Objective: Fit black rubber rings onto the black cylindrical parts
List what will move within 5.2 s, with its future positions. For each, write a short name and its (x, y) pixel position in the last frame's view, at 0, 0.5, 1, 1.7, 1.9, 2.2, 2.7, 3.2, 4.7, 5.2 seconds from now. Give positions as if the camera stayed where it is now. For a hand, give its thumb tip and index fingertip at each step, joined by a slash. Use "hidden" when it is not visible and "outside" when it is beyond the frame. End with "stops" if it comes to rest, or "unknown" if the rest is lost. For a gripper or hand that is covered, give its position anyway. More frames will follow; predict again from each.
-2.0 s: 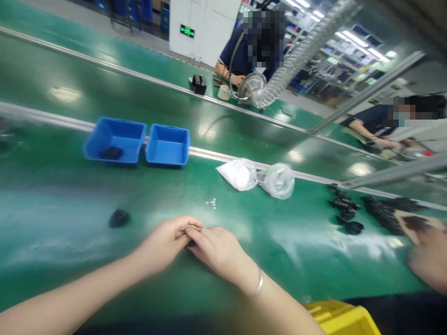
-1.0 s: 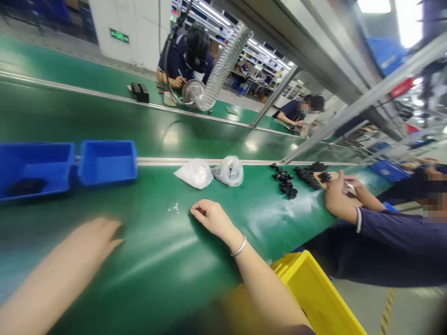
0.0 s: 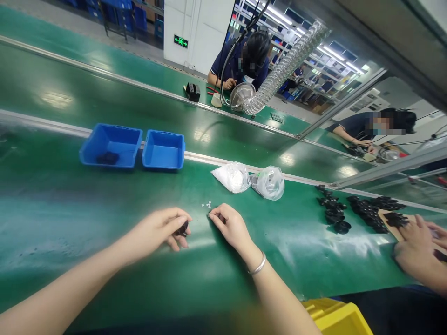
black plastic housing: (181, 228) (179, 220) (180, 226) (181, 235) (184, 233) (183, 232) (186, 232) (189, 231) (189, 237) (189, 238)
tiny white plastic piece: (208, 215) (208, 216) (208, 217) (207, 215) (207, 216) (198, 227) hidden hidden hidden hidden
left hand: (190, 216)/(191, 224) (183, 204)/(189, 215) (191, 217)/(193, 226) (200, 238)/(196, 246) (201, 241)/(201, 232) (191, 241)/(194, 230) (185, 240)/(195, 226) (185, 238)/(196, 225) (192, 244)/(194, 230) (194, 244)/(197, 230)
right hand: (212, 215)/(211, 218) (213, 216)/(211, 219) (212, 216)/(211, 219) (210, 215)/(209, 220) (211, 215)/(210, 219) (204, 228)/(202, 230) (193, 239)/(189, 236) (193, 240)/(190, 241) (260, 185)/(262, 182) (261, 186)/(265, 182)

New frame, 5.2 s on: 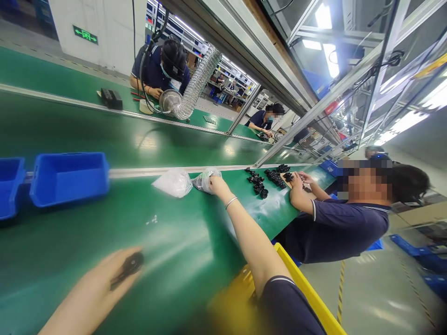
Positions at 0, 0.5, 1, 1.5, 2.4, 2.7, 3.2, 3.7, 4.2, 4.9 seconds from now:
left hand: (140, 270)/(143, 253) (140, 270)/(142, 253) (139, 272)/(142, 255) (142, 271)/(145, 257) (131, 272)/(142, 254) (130, 268)/(139, 254) (129, 269)/(138, 255) (129, 269)/(137, 255) (132, 271)/(139, 254) (137, 266)/(144, 255)
right hand: (204, 182)/(206, 178) (203, 182)/(205, 178) (206, 180)/(207, 176) (189, 199)/(189, 203) (138, 268)/(129, 265) (142, 275)/(121, 262) (144, 275)/(122, 261) (146, 275)/(123, 262) (147, 268)/(126, 257) (137, 284)/(124, 261)

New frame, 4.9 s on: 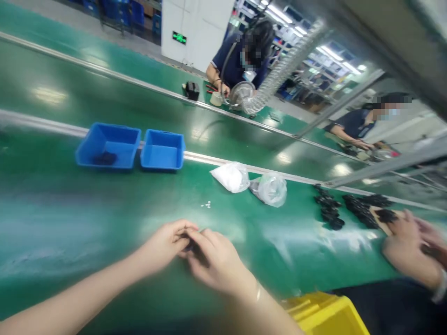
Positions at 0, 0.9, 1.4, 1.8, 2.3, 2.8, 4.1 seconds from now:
small blue bin: (109, 146) (109, 146) (116, 146) (116, 159) (93, 163) (87, 164) (87, 164)
small blue bin: (163, 150) (163, 150) (163, 150) (159, 146) (133, 169) (79, 164) (79, 164)
bunch of black rubber rings: (105, 158) (105, 158) hidden hidden hidden (96, 181) (129, 190)
left hand: (194, 241)/(198, 233) (193, 266)/(199, 250) (115, 154)/(114, 145) (113, 170)/(112, 164) (85, 171)/(94, 145) (98, 174)/(118, 166) (128, 165)/(134, 170)
right hand: (191, 256)/(186, 233) (267, 217)/(262, 215) (186, 191)/(182, 193) (155, 173)/(150, 160) (117, 181)/(123, 173) (105, 172)/(106, 182) (157, 193)/(161, 200)

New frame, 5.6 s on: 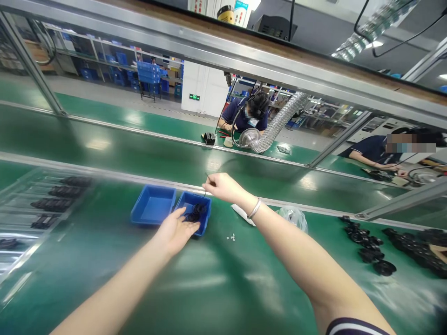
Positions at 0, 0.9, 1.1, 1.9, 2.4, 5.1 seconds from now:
thin black rubber strip: (207, 181) (210, 195) (188, 207) (176, 219) (166, 215) hidden
left hand: (189, 208)/(189, 212) (172, 193)/(182, 195) (173, 198)/(182, 206) (171, 224)/(174, 242) (164, 226)/(175, 238) unknown
right hand: (206, 186)/(210, 191) (201, 195)/(205, 208) (193, 207)/(195, 225) (177, 215)/(173, 214) (168, 213)/(163, 211) unknown

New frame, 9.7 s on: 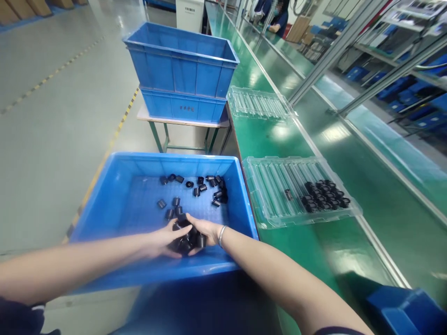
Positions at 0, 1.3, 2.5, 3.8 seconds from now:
handful of black cylindrical parts: (187, 237) hidden hidden outside
left hand: (191, 225)/(182, 219) outside outside outside
right hand: (187, 214)/(180, 233) outside outside outside

